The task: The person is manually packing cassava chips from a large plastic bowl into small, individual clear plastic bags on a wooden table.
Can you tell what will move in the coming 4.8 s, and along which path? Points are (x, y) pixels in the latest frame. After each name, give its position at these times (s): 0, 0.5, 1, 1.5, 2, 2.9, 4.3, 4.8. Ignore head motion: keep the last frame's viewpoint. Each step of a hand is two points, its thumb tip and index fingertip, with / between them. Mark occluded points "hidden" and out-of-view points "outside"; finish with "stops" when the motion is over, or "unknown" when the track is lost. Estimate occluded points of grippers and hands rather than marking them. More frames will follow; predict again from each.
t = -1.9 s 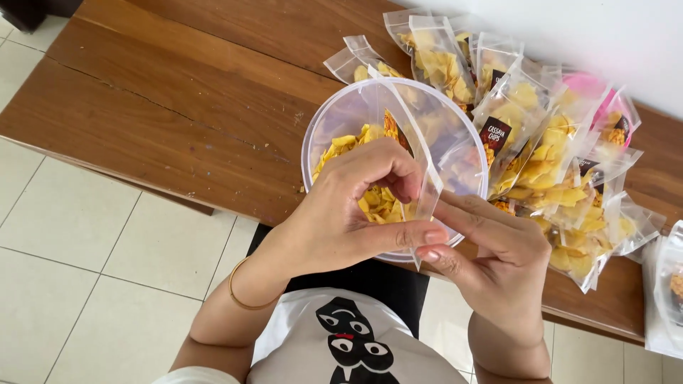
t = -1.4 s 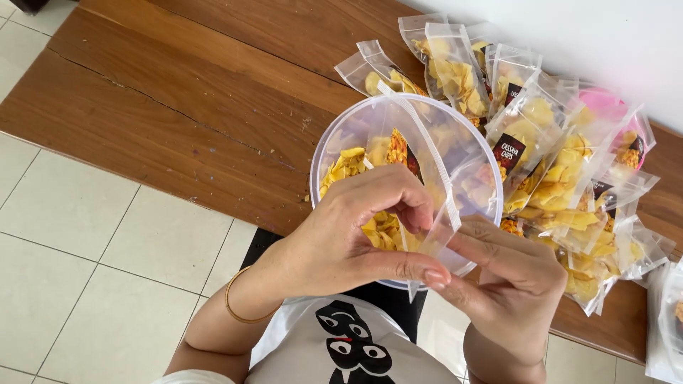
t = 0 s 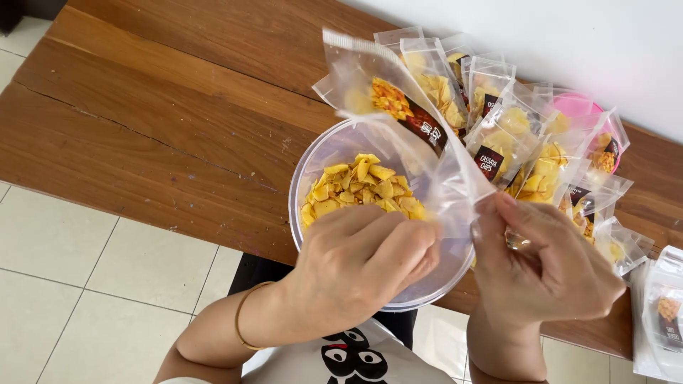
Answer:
clear cassava chips bag: (414, 119) (349, 167) (224, 182) (291, 240) (304, 178) (338, 180) (300, 186) (307, 179)
left hand: (440, 244)/(407, 250) (507, 201)/(538, 217) (274, 180)/(267, 130) (307, 270)/(323, 206) (382, 213)/(355, 115) (429, 208)/(410, 116) (372, 205)/(374, 138) (390, 214)/(387, 125)
right hand: (498, 191)/(504, 206) (477, 206)/(482, 204) (414, 216)/(401, 195) (380, 253)/(370, 240) (432, 181)/(430, 152) (445, 172)/(478, 95) (412, 232)/(414, 207) (465, 187)/(454, 163)

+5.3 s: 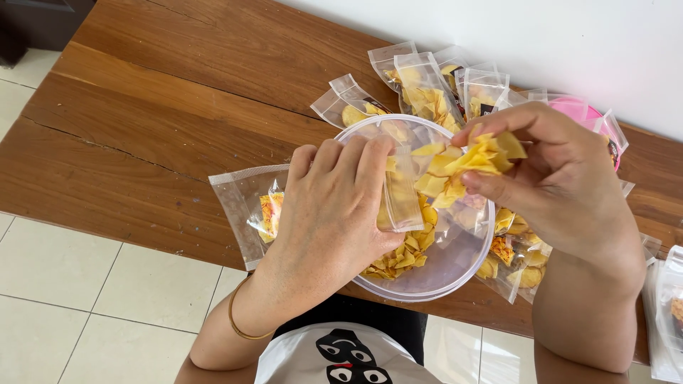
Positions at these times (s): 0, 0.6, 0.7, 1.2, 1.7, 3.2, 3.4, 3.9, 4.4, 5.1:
clear cassava chips bag: (315, 208) (340, 202) (337, 203) (340, 206) (331, 209) (331, 223) (321, 218) (372, 197) (353, 191) (343, 198)
handful of cassava chips: (470, 165) (449, 205) (441, 208) (412, 203) hidden hidden hidden hidden hidden hidden
left hand: (406, 235)/(386, 155) (421, 258)/(399, 162) (419, 259)/(398, 163) (421, 253)/(400, 170) (419, 256)/(413, 170) (433, 192)/(511, 193) (399, 181)/(493, 180) (414, 205)/(414, 148) (431, 224)/(445, 146) (428, 251)/(444, 146)
right hand: (463, 180)/(473, 139) (445, 216)/(467, 192) (448, 214)/(441, 196) (431, 206)/(432, 191) (443, 231)/(404, 213) (427, 165)/(396, 136) (427, 178)/(419, 185) (420, 210)/(397, 193) (433, 224)/(429, 229) (469, 206)/(471, 207)

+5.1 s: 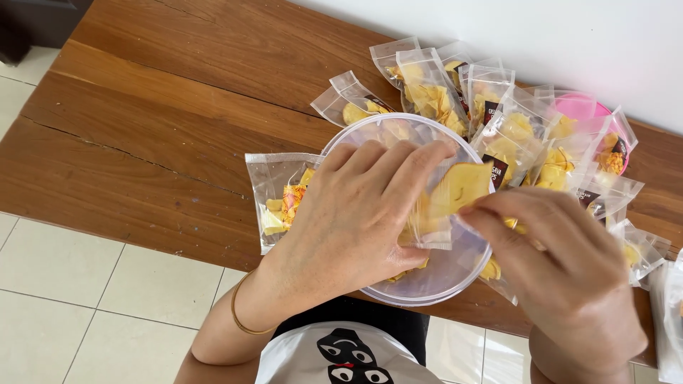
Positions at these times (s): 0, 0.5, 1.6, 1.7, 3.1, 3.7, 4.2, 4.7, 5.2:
clear cassava chips bag: (341, 203) (337, 201) (294, 203) (317, 198) (376, 216) (423, 279) (463, 293) (598, 376) (582, 282)
left hand: (430, 256)/(446, 150) (426, 242)/(443, 151) (336, 195)/(312, 73) (377, 220)/(338, 85) (447, 281)/(388, 89) (447, 235)/(400, 262) (501, 307)/(515, 283) (648, 360)/(674, 360) (629, 258)/(631, 213)
right hand: (472, 212)/(474, 213) (474, 233)/(448, 192) (411, 226)/(404, 221) (418, 216)/(411, 212) (449, 219)/(437, 215) (519, 251)/(456, 226) (532, 276)/(529, 269) outside (606, 304)/(586, 291)

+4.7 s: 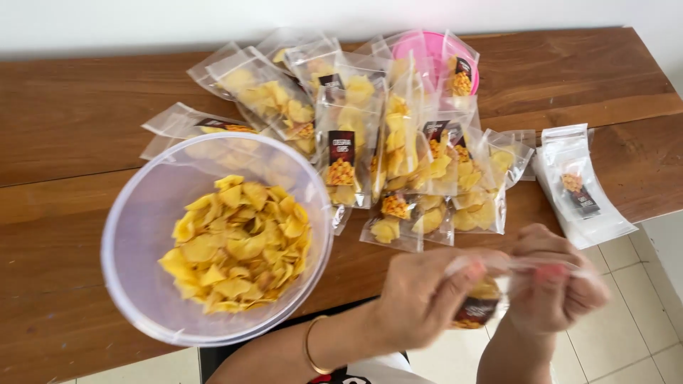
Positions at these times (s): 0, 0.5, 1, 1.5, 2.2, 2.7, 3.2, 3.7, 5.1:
clear cassava chips bag: (482, 290) (459, 203) (448, 122) (413, 130) stops
stack of empty plastic bags: (578, 190) (578, 190) (578, 190) (578, 190) (565, 193) (622, 244) (361, 281) (28, 281) (56, 276)
left hand: (470, 273)/(497, 259) (450, 176)/(439, 133) (420, 153)/(419, 130) (450, 208)/(456, 210) (452, 212)/(463, 207) (487, 216)/(484, 180) outside/(177, 382) (2, 324)/outside outside
right hand: (547, 265)/(537, 282) (479, 216)/(466, 210) (464, 112)/(491, 93) (560, 128)/(584, 103) (553, 192)/(587, 194) (628, 205)/(638, 204) (380, 218)/(350, 193) (22, 297)/(52, 237) outside

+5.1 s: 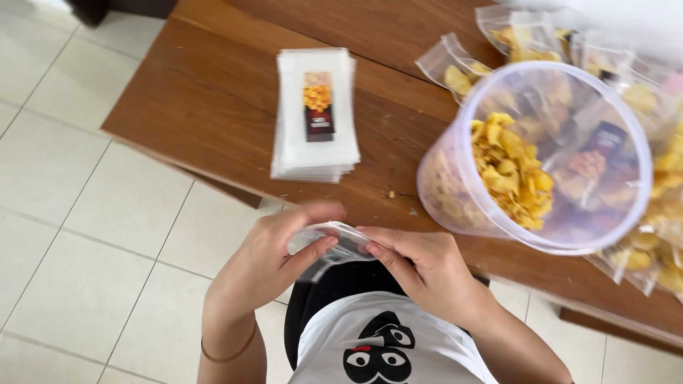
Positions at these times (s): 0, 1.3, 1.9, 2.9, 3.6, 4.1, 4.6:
clear cassava chips bag: (331, 245) (505, 310) (474, 294) (455, 291) (467, 286) (481, 276) (489, 270)
large plastic bowl of chips: (539, 158) (539, 158) (539, 158) (539, 158) (543, 169) (550, 210) (550, 210)
left hand: (333, 238)/(334, 208) outside/(515, 380) (517, 338)/(489, 352) (541, 343)/(582, 347) (500, 313)/(501, 266) (524, 303)/(502, 244) (562, 275)/(546, 237)
right hand: (375, 250)/(364, 223) outside/(521, 349) (522, 341)/(509, 326) (509, 343)/(520, 321) (536, 269)/(552, 266) (511, 258)/(505, 243) (567, 251)/(565, 236)

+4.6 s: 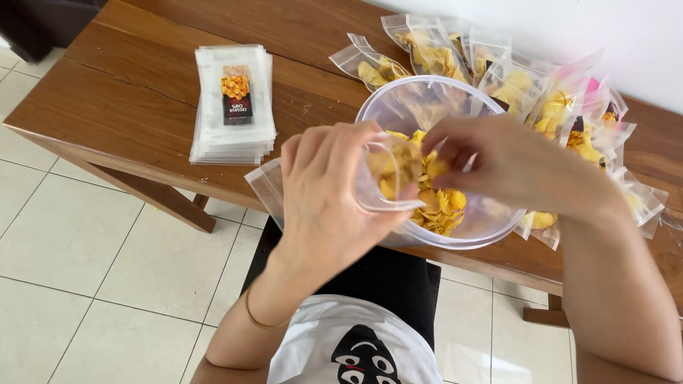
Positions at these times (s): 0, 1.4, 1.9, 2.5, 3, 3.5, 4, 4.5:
clear cassava chips bag: (347, 183) (348, 188) (344, 178) (343, 154) (353, 144) (364, 136) (379, 143) (339, 140)
handful of cassava chips: hidden hidden (440, 172) (487, 141) (481, 123) (472, 120) hidden hidden
left hand: (414, 185)/(379, 138) (412, 209)/(374, 141) (410, 203)/(386, 125) (406, 180)/(444, 97) (443, 164)/(463, 84) (460, 178)/(464, 65) (472, 178)/(477, 70) (429, 168)/(405, 73)
right hand: (435, 180)/(433, 167) (408, 210)/(373, 167) (433, 188)/(427, 172) (499, 170)/(479, 118) (481, 151)/(490, 113) (487, 132)/(500, 90) (497, 106)/(517, 95) (542, 92)/(509, 70)

